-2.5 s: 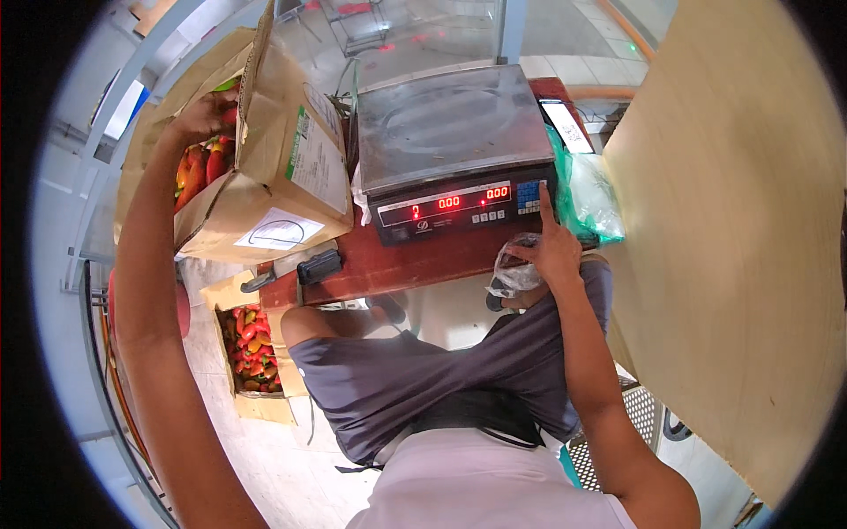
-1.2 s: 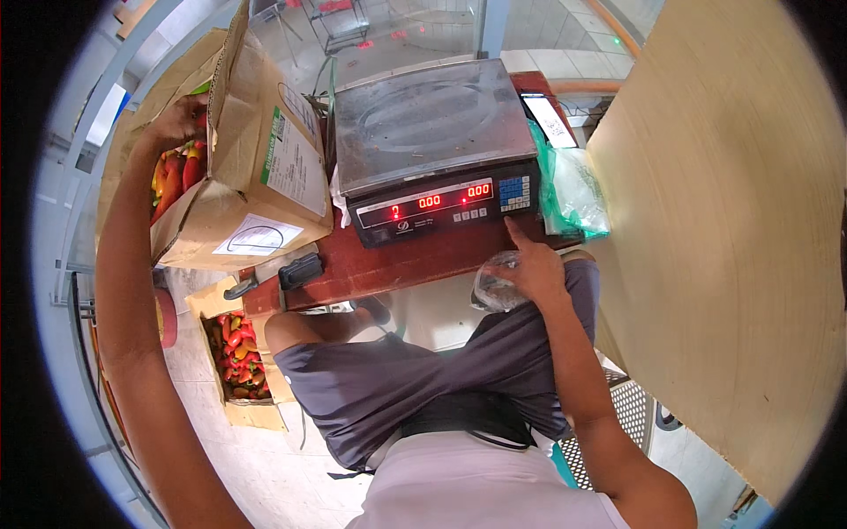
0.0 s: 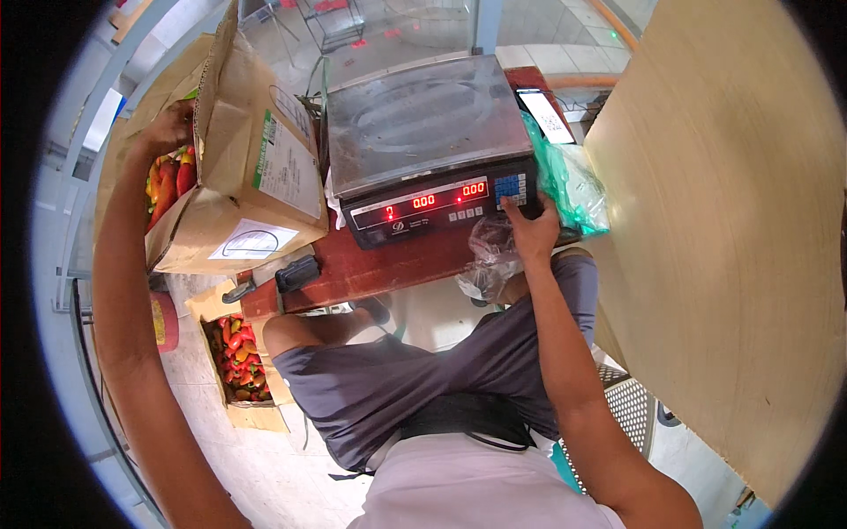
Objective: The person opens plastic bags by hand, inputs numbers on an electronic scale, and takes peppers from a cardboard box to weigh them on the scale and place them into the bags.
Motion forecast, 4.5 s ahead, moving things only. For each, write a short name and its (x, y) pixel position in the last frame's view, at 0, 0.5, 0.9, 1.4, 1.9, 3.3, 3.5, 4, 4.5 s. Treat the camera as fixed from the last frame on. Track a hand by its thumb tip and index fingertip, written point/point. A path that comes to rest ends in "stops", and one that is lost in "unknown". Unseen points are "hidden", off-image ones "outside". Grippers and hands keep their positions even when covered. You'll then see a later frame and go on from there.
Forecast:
clear plastic bag: (490, 259) (491, 258) (491, 258) (491, 258) (493, 259) (479, 290) (461, 284) (465, 289) (468, 302)
large orange-red pepper: hidden hidden hidden hidden hidden (105, 88) (412, 135) (428, 124) (415, 130)
left hand: (207, 135)/(212, 113) (202, 138)/(214, 114) (204, 142)/(216, 112) (202, 142)/(214, 112) (202, 143)/(215, 115) (135, 116)/(124, 52) (392, 159)/(401, 109) (423, 143)/(415, 111) (327, 213)/(326, 163)
right hand: (506, 201)/(538, 194) (506, 201)/(540, 194) (505, 202)/(538, 195) (505, 201)/(539, 196) (506, 201)/(539, 195) (494, 291)/(497, 254) (483, 282)/(474, 275) (479, 280)/(473, 262) (486, 288)/(467, 281)

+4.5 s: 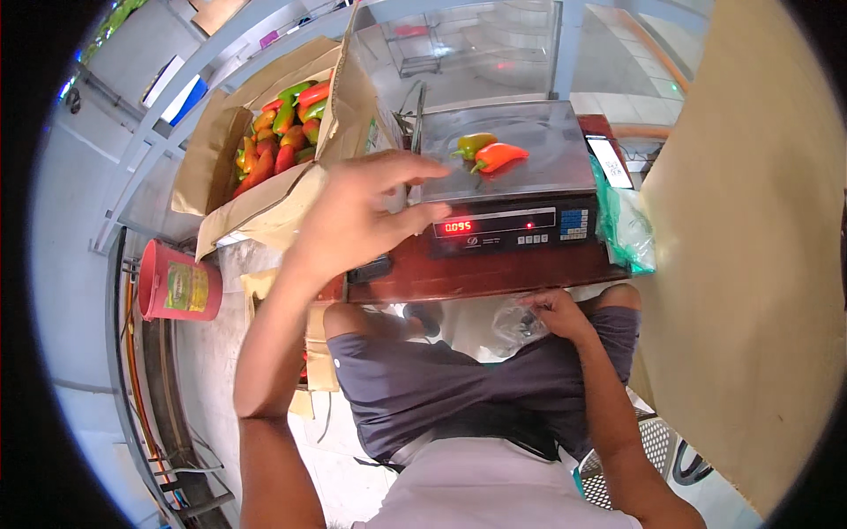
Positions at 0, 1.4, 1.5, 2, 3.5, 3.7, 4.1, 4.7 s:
red pointed pepper: hidden (437, 123) (460, 175) stops
yellow-green pepper: hidden hidden hidden hidden (229, 157) (229, 157) (259, 111) (351, 13)
left hand: (431, 204)/(435, 165) (422, 141)/(454, 99) (437, 183)/(464, 159) (443, 187)/(446, 178) (345, 168)/(348, 153) (222, 128)/(223, 123) (261, 154)/(249, 158) (337, 49)/(337, 19)

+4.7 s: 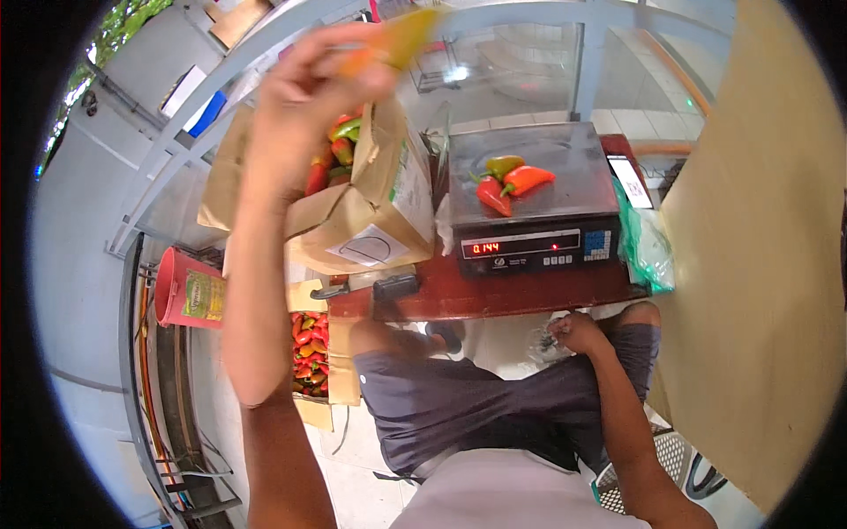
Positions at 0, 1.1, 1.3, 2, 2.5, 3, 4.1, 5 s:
yellow-green pepper: (394, 44) (275, 174) stops
dark red pepper: (293, 169) (293, 169) (293, 169) (293, 169) (293, 169) hidden (540, 159) (548, 158)
left hand: (380, 78)/(377, 47) (516, 167)/(502, 154) (519, 166)/(503, 153) (563, 195)/(566, 181) (267, 137)/(255, 121) (284, 177)/(282, 171) (537, 161)/(532, 147) (513, 131)/(508, 122)

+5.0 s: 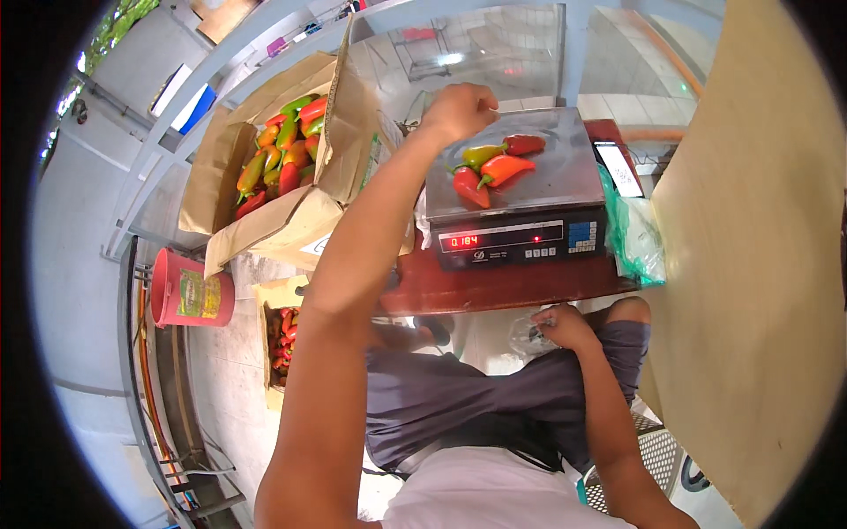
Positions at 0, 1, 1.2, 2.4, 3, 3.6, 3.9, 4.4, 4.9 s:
large orange-red pepper: (506, 168) (532, 161) (545, 143) (465, 92) (536, 163) (529, 164) stops
left hand: (495, 117)/(490, 108) (524, 175)/(525, 147) (541, 168)/(532, 132) (443, 124)/(453, 66) (530, 168)/(531, 152) (518, 162)/(525, 145) (512, 156)/(517, 138) stops

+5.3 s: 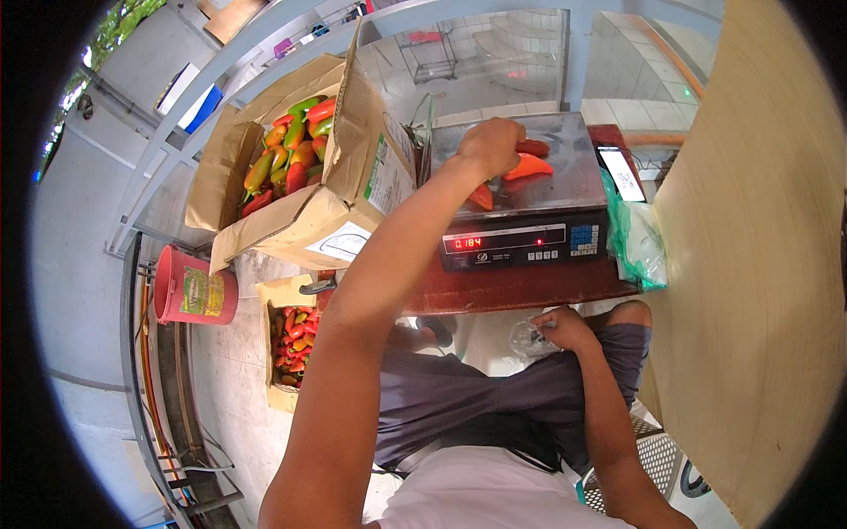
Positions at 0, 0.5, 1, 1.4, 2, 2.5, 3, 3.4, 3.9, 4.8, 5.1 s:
clear plastic bag: (532, 337) (536, 339) (544, 338) (529, 337) (536, 342) (534, 340) (535, 339) (546, 307) (574, 262) (563, 256) (552, 248)
large orange-red pepper: (529, 165) (554, 162) (277, 181) stops
dark red pepper: (535, 148) (535, 148) (535, 148) (535, 148) (535, 148) (535, 148) (535, 148) (560, 154) (606, 165) (556, 273) (538, 279)
long red pepper: (322, 110) (322, 110) (322, 110) (297, 80) (531, 180) (522, 182) (522, 182) (541, 169) (572, 150) hidden hidden
left hand: (512, 156)/(519, 140) (536, 175)/(543, 150) (296, 141)/(298, 127) (290, 107)/(288, 92) (511, 192)/(517, 173) (505, 165)/(512, 141) (512, 167)/(521, 147) (528, 176)/(538, 161) (606, 178)/(598, 149) (524, 222)/(544, 209) (472, 197)/(486, 175)
right hand: (540, 329)/(536, 322) (548, 329)/(542, 325) (549, 333)/(546, 327) (539, 332)/(535, 325) (545, 335)/(540, 328) (541, 332)/(534, 326) (543, 332)/(537, 324) (565, 328)/(563, 298) (590, 282)/(600, 246) (569, 264)/(574, 221) (562, 244)/(567, 201)

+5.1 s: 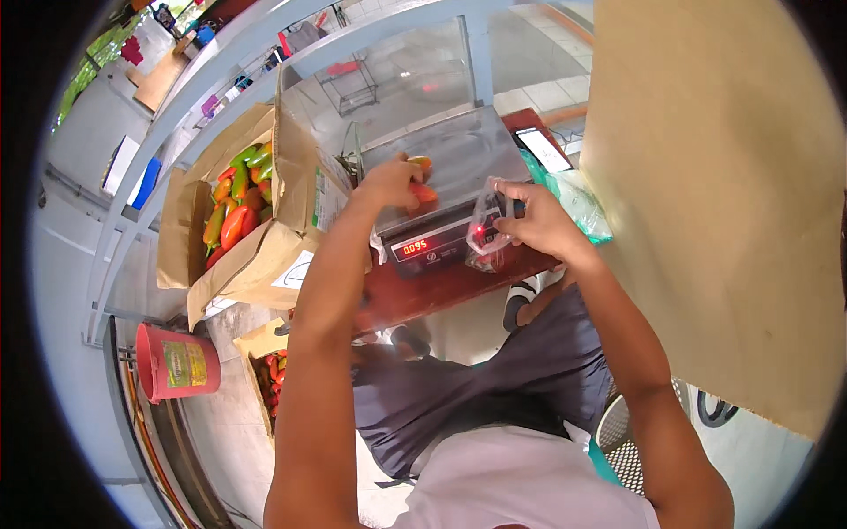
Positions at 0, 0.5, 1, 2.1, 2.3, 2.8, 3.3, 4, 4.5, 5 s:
clear plastic bag: (491, 227) (499, 230) (472, 245) (442, 164) (496, 234) (471, 251) (468, 280) (460, 334) (476, 334) (473, 238)
small olive-green pepper: (418, 165) (488, 205) hidden (437, 206) (502, 268) hidden hidden (492, 332) (497, 338) hidden
red pointed pepper: (422, 193) (469, 222) hidden (450, 249) (521, 265) hidden hidden hidden hidden hidden
left hand: (411, 204)/(420, 182) (471, 200)/(488, 222) (482, 228)/(471, 237) (406, 133)/(387, 132) (471, 221)/(458, 194) (474, 235)/(463, 232) (548, 194)/(518, 200) (374, 130)/(379, 159) (445, 278)/(429, 271) (467, 313)/(458, 316)
right hand: (499, 221)/(495, 183) (510, 235)/(506, 189) (490, 239)/(483, 198) (487, 42)/outside (469, 142)/(450, 91) (482, 291)/(474, 255) (463, 261)/(465, 239) (458, 287)/(440, 297) (464, 288)/(463, 305) (487, 260)/(469, 254)

